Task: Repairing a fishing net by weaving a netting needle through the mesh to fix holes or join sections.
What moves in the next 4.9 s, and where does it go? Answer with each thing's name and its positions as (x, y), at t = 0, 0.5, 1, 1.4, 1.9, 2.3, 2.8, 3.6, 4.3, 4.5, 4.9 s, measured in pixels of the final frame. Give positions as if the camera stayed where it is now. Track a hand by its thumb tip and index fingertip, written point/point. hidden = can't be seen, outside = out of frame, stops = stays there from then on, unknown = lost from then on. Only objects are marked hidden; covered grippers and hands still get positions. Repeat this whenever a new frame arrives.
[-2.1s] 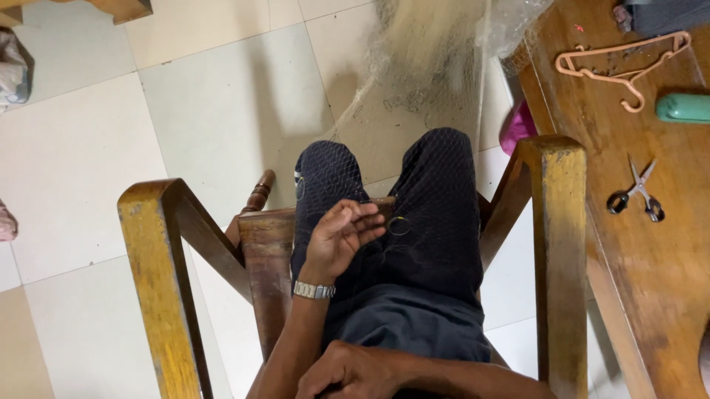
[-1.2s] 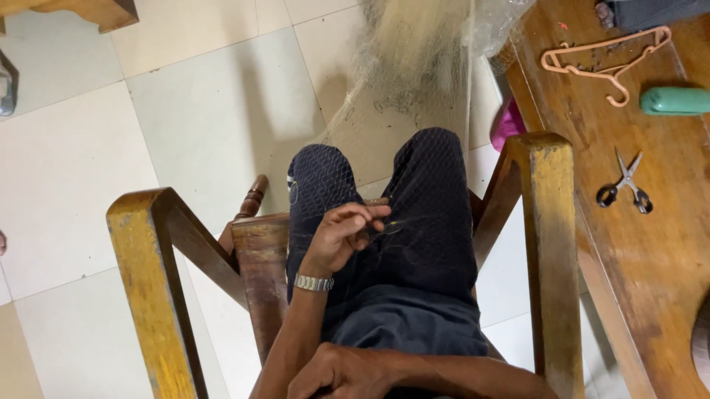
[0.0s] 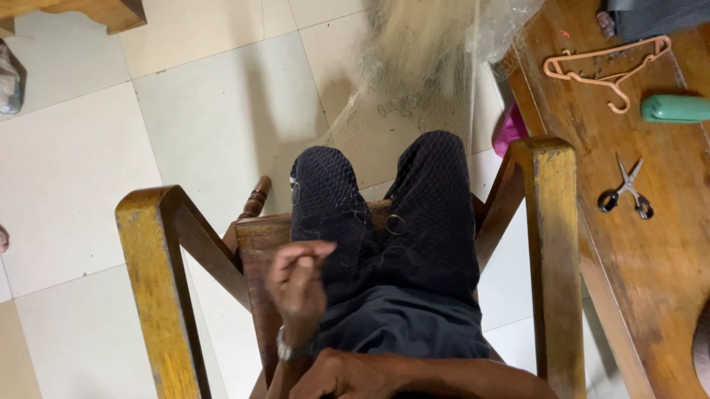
pink netting needle: hidden hidden hidden hidden (311, 362) (372, 224) (384, 219) (404, 211) (381, 209) (364, 228) (329, 391)
translucent fishing net: (413, 91) (418, 92) (409, 93) (408, 91) (409, 91) (402, 93) (406, 91) (398, 93) stops
left hand: (310, 252)/(316, 244) (355, 208)/(365, 235) (353, 216)/(376, 218) (343, 232)/(351, 233) (359, 243)/(350, 234) (364, 239)/(353, 234) (380, 241)/(369, 239) (364, 242)/(351, 234) stops
right hand: outside outside outside outside (335, 335)/(323, 341) (398, 210)/(381, 217) outside (431, 209)/(403, 202) (386, 198)/(389, 204) (368, 224)/(350, 226) (333, 360)/(326, 361)

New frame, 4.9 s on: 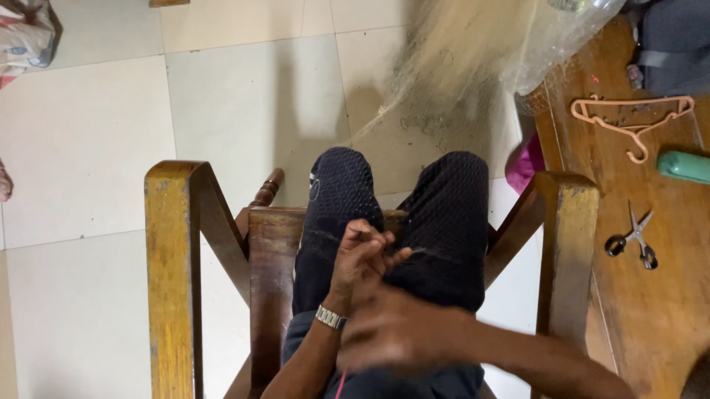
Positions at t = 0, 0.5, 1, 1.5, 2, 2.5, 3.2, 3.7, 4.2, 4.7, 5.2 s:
pink netting needle: (342, 383) (298, 382) (256, 381) (216, 379) (199, 324) (207, 372) (234, 397) (213, 396) (217, 393) (260, 317) (298, 251)
left hand: (382, 249)/(369, 236) (379, 239)/(368, 234) (383, 240)/(374, 236) (388, 244)/(375, 238) (386, 245)/(373, 239) (393, 244)/(382, 223) (378, 250)/(374, 247) (381, 243)/(372, 240) (377, 237)/(370, 238) stops
right hand: (350, 353)/(340, 354) outside outside (237, 371)/(224, 371) (215, 326)/(201, 320) (227, 370)/(209, 360) (248, 398)/(225, 392) (230, 392)/(213, 391) (232, 389)/(217, 389) outside outside

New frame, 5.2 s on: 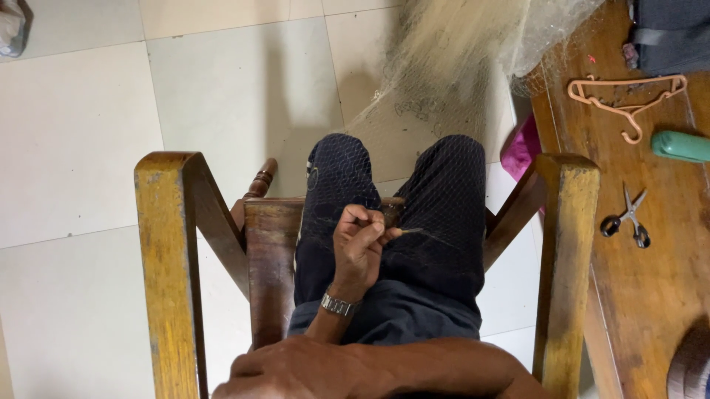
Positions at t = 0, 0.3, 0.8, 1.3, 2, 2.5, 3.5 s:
pink netting needle: (295, 239) (314, 202) (426, 219) (367, 197) (355, 199) (416, 206) (334, 389)
left hand: (380, 223)/(368, 220) (389, 233)/(373, 221) (391, 227)/(375, 214) (395, 226)/(381, 215) (384, 223)/(373, 224) (386, 222)/(376, 220) (394, 222)/(386, 222)
right hand: outside (340, 228)/(330, 221) (448, 217)/(429, 214) (392, 220)/(369, 209) (372, 164)/(362, 177) (435, 199)/(423, 202) (333, 379)/(332, 375)

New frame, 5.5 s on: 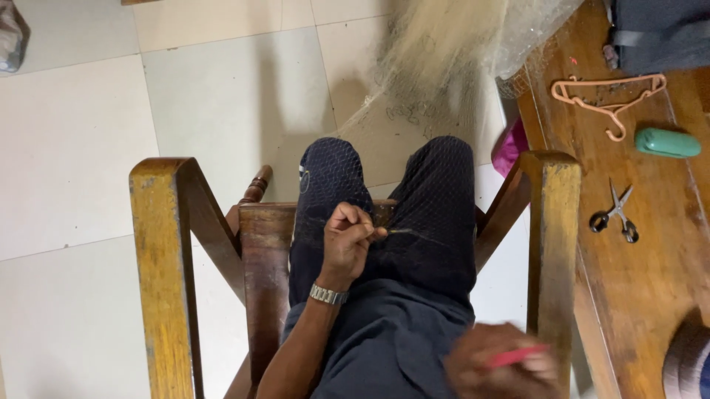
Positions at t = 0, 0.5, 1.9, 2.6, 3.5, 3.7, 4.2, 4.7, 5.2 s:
pink netting needle: (516, 356) (394, 380) (383, 365) (529, 373) (283, 285) (388, 184) (400, 185) (353, 220) (360, 378)
left hand: (372, 225)/(356, 224) (385, 228)/(369, 224) (360, 217)/(370, 222) (371, 236)/(369, 234) (360, 220)/(367, 226) (353, 211)/(365, 223) (352, 206)/(365, 219) (361, 207)/(365, 222) (355, 208)/(369, 216)
right hand: (534, 351)/(550, 360) (396, 387)/(389, 388) (392, 371)/(386, 374) (509, 393)/(505, 393) (341, 290)/(312, 285) (412, 168)/(404, 171) (411, 179)/(403, 183) (359, 218)/(357, 208) (375, 362)/(361, 367)

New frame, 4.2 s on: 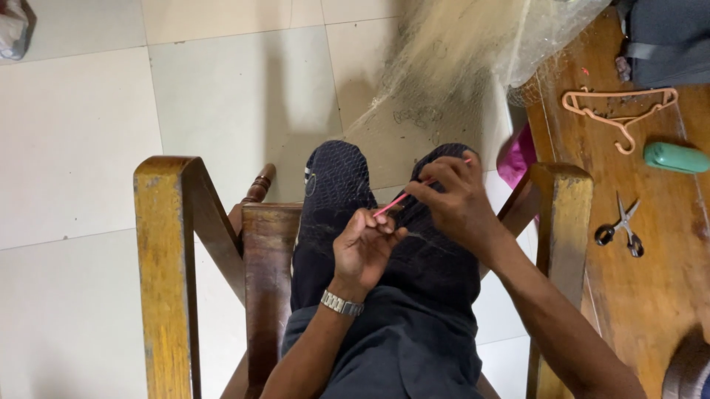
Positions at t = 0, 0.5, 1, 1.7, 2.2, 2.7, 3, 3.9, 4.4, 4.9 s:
pink netting needle: (408, 193) (359, 227) (365, 393) (383, 333) (395, 294) (431, 213) (419, 213) (389, 234) (398, 224) (382, 238)
translucent fishing net: (437, 98) (438, 98) (439, 98) (460, 100) (454, 102) (457, 100) (454, 96) stops
left hand: (358, 212)/(371, 226) (367, 213)/(370, 229) (362, 215)/(376, 223) (390, 239)/(378, 232) stops
right hand: (419, 188)/(411, 191) (365, 225)/(363, 215) (381, 378)/(365, 382) outside (332, 393)/(337, 377) (454, 213)/(443, 212) (443, 208)/(434, 213) (402, 230)/(402, 230) (417, 219)/(403, 216) (391, 234)/(378, 225)

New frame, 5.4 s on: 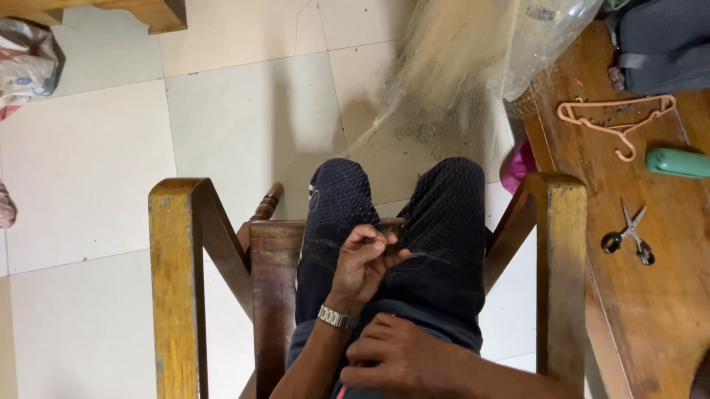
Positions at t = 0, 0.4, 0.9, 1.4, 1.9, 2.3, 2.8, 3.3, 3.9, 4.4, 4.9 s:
pink netting needle: (343, 390) (322, 395) (304, 397) outside (258, 383) (227, 344) (280, 397) (263, 392) (216, 373) (215, 357) (272, 292)
left hand: (382, 244)/(375, 239) (376, 246)/(372, 240) (376, 245)/(369, 236) (378, 249)/(370, 236) (387, 251)/(375, 238) (382, 240)/(366, 237) (384, 254)/(366, 245) (360, 245)/(360, 242) (376, 255)/(364, 245) (372, 242)/(358, 240) (383, 242)/(366, 239)
right hand: (353, 374)/(343, 375) (338, 366)/(325, 382) (327, 363)/(315, 378) (331, 393)/(322, 394) (278, 361)/(276, 363) (256, 318)/(250, 328) (293, 392)/(283, 383) (293, 367)/(270, 374) (246, 353)/(236, 358) (251, 340)/(230, 345) (295, 277)/(314, 287)

